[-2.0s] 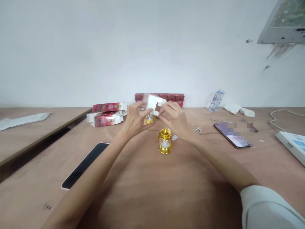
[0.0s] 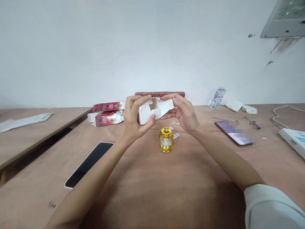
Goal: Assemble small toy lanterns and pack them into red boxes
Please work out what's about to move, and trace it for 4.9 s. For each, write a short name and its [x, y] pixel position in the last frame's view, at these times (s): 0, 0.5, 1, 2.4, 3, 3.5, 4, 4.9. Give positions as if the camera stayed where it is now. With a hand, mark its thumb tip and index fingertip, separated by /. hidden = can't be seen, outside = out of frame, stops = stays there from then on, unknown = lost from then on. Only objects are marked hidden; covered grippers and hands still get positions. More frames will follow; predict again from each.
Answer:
red cardboard box with white flaps: [152, 111] [148, 115] [149, 116] [145, 115] [152, 122] [159, 129] [165, 127] [166, 136]
gold toy lantern: [166, 140] [166, 140] [166, 140] [165, 144] [171, 112] [164, 119] [166, 122] hidden
left hand: [155, 115]/[151, 100] [157, 119]/[154, 108] [163, 127]/[155, 111] [152, 118]/[139, 106] unknown
right hand: [171, 99]/[161, 100] [159, 116]/[158, 107] [155, 117]/[160, 106] [169, 142]/[161, 133] [171, 110]/[173, 102] [161, 123]/[163, 120] [169, 111]/[167, 91] [164, 132]/[153, 121]

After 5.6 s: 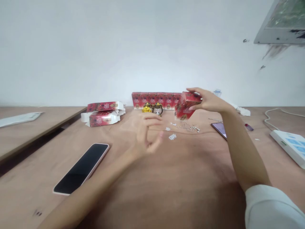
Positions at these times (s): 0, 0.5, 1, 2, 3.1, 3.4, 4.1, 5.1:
gold toy lantern: [147, 109] [147, 109] [147, 109] [147, 109] [143, 113] [143, 114] [151, 122] [169, 140]
right hand: [187, 109]/[184, 89] [186, 102]/[191, 94] [186, 105]/[190, 99] [172, 141]/[167, 138] [197, 132]/[192, 127] [200, 135]/[195, 132] [198, 136]/[196, 134] [179, 147]/[176, 147]

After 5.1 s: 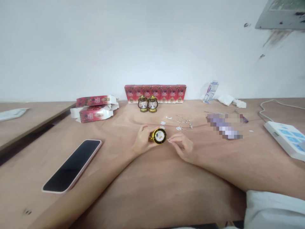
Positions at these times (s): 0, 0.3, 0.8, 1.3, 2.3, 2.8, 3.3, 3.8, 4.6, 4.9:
left hand: [162, 142]/[159, 129] [164, 144]/[162, 132] [163, 142]/[161, 131] [164, 143]/[163, 132] [164, 143]/[163, 132] [164, 143]/[163, 132] [165, 144]/[165, 133] [164, 143]/[162, 130] stops
right hand: [173, 141]/[170, 141] [168, 139]/[164, 135] [167, 139]/[167, 139] [167, 141]/[168, 146] [170, 139]/[171, 140] [168, 140]/[171, 143] [169, 141]/[170, 144] [183, 135]/[182, 135] [173, 132]/[174, 134] [160, 132]/[162, 135]

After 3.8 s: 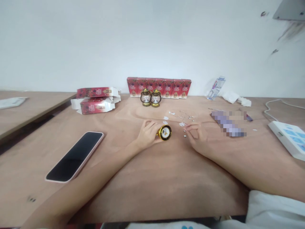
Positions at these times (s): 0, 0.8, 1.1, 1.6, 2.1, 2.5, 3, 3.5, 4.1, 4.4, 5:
gold toy lantern: [164, 133] [163, 132] [161, 131] stops
small white battery cover: [182, 124] [182, 124] [182, 124] [182, 124] [182, 124] hidden hidden hidden [182, 124] [173, 120] [163, 128]
left hand: [166, 138]/[164, 125] [166, 137]/[164, 125] [165, 136]/[163, 124] [165, 135]/[162, 124] [165, 136]/[162, 124] [165, 135]/[162, 123] [163, 133]/[160, 121] [162, 131]/[159, 120] [163, 132]/[160, 121] [163, 132]/[160, 120] [164, 134]/[161, 121]
right hand: [186, 131]/[186, 131] [176, 128]/[177, 129] [164, 127]/[165, 130] [178, 122]/[176, 124] [186, 130]/[184, 132] [167, 126]/[166, 129] [166, 132]/[160, 127] [180, 119]/[173, 117] [182, 125]/[181, 124] [173, 121]/[174, 118] [168, 132]/[166, 134]

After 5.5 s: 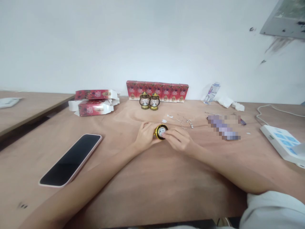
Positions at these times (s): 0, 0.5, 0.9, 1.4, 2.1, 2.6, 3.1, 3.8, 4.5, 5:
left hand: [164, 138]/[162, 125] [164, 138]/[161, 126] [164, 138]/[162, 125] [165, 141]/[164, 129] [165, 139]/[163, 127] [165, 140]/[163, 127] [165, 140]/[163, 127] [165, 140]/[163, 128] [163, 138]/[162, 132] [156, 134]/[161, 130]
right hand: [167, 137]/[161, 137] [167, 137]/[160, 138] [166, 138]/[161, 138] [160, 139]/[162, 128] [189, 119]/[187, 118] [191, 122]/[189, 121] [186, 122]/[186, 123] [180, 120]/[179, 121] [166, 119]/[166, 120] [170, 114]/[169, 115]

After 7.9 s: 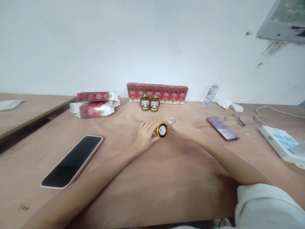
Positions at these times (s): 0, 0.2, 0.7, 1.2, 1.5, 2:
right hand: [171, 131]/[172, 131] [169, 128]/[170, 128] [162, 129]/[160, 131] [163, 133]/[160, 131] [163, 132]/[160, 131] [163, 133]/[163, 136]

